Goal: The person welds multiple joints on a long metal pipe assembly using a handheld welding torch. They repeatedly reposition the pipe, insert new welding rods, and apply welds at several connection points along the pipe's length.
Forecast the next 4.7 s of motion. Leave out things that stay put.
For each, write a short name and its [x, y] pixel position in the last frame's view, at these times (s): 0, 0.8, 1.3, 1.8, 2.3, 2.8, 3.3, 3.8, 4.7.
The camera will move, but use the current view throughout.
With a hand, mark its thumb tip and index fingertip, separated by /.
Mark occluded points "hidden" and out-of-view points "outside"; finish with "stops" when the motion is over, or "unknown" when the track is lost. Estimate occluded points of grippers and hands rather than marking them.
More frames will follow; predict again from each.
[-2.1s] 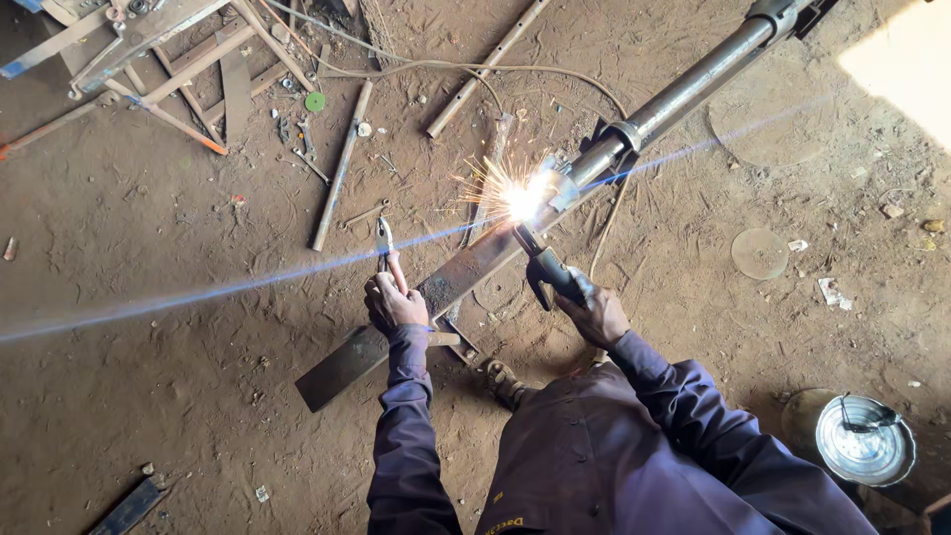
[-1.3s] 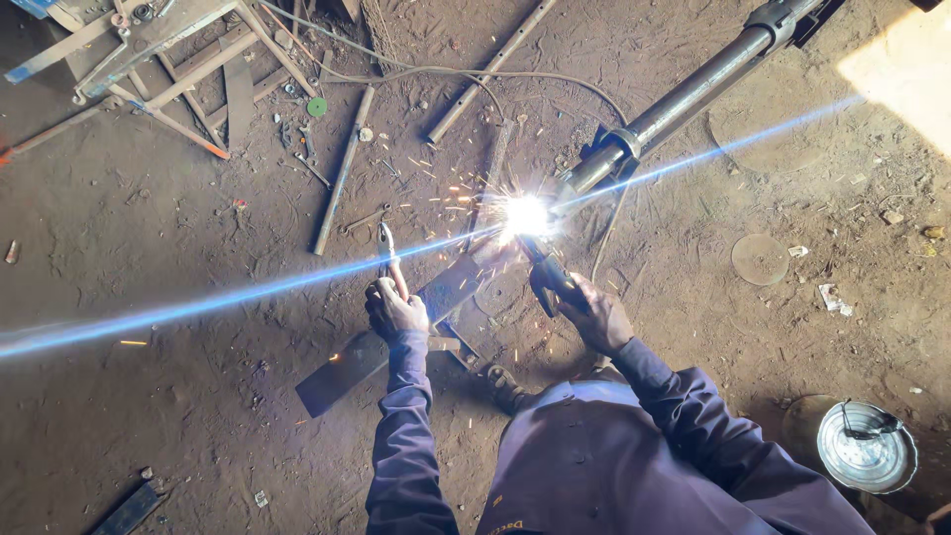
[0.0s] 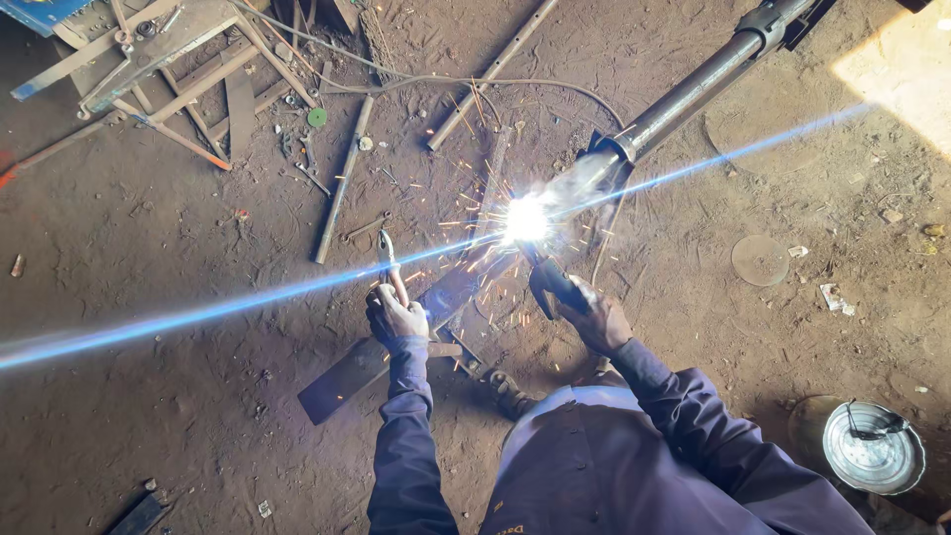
welding electrode holder with cable: [548, 279] [548, 277] [549, 278] [552, 285] [573, 317] [595, 327] [654, 302] [815, 283] outside
red-handled pliers: [389, 266] [388, 266] [388, 266] [388, 268] [396, 261] [431, 267] [434, 274] [430, 281] hidden
left hand: [408, 303]/[394, 293] [410, 302]/[394, 293] [407, 303]/[394, 293] [409, 304]/[394, 294] [415, 301]/[396, 278] [439, 308]/[421, 278] [456, 304]/[435, 295] [453, 300]/[423, 289] [810, 238]/[824, 237]
right hand: [560, 307]/[571, 276] [561, 306]/[573, 276] [560, 306]/[572, 277] [564, 317]/[573, 286] [580, 350]/[593, 323] [596, 359]/[613, 336] [652, 332]/[665, 314] [796, 300]/[800, 296] outside

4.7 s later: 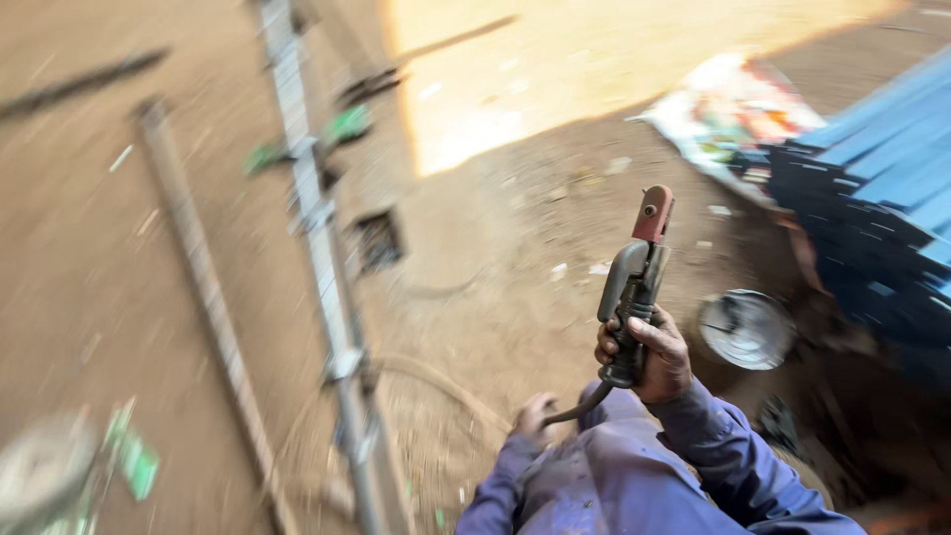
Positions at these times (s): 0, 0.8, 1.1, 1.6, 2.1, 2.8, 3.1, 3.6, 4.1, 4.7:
welding electrode holder with cable: [636, 285] [664, 182] [615, 127] [541, 15] outside outside outside outside outside hidden
right hand: [633, 321]/[620, 312] [650, 180]/[648, 185] [604, 123]/[604, 130] [536, 17]/[536, 23] outside outside outside outside outside outside

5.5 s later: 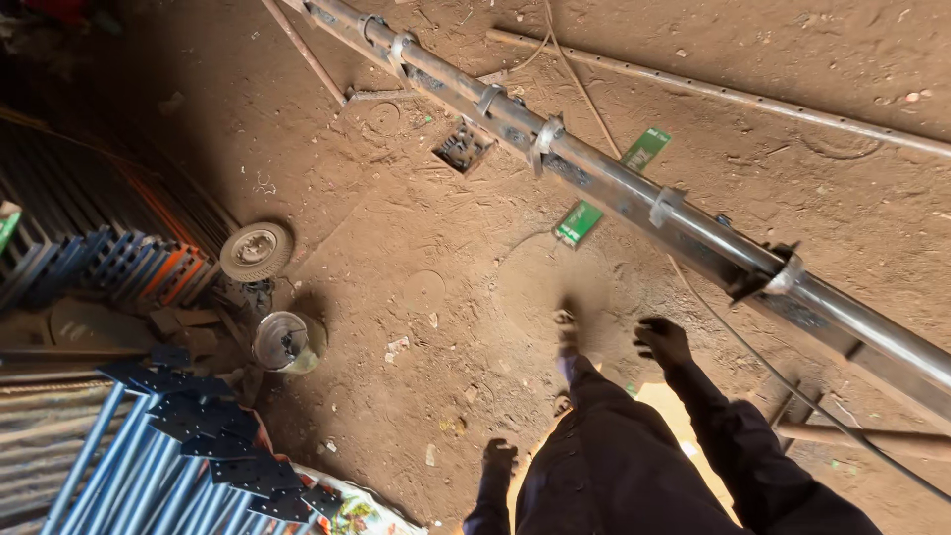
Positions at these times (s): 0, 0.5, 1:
left hand: [524, 436]/[509, 426] [470, 359]/[451, 350] [462, 300]/[451, 290]
right hand: [631, 324]/[632, 314] [571, 183]/[577, 172] [553, 248]/[547, 240]

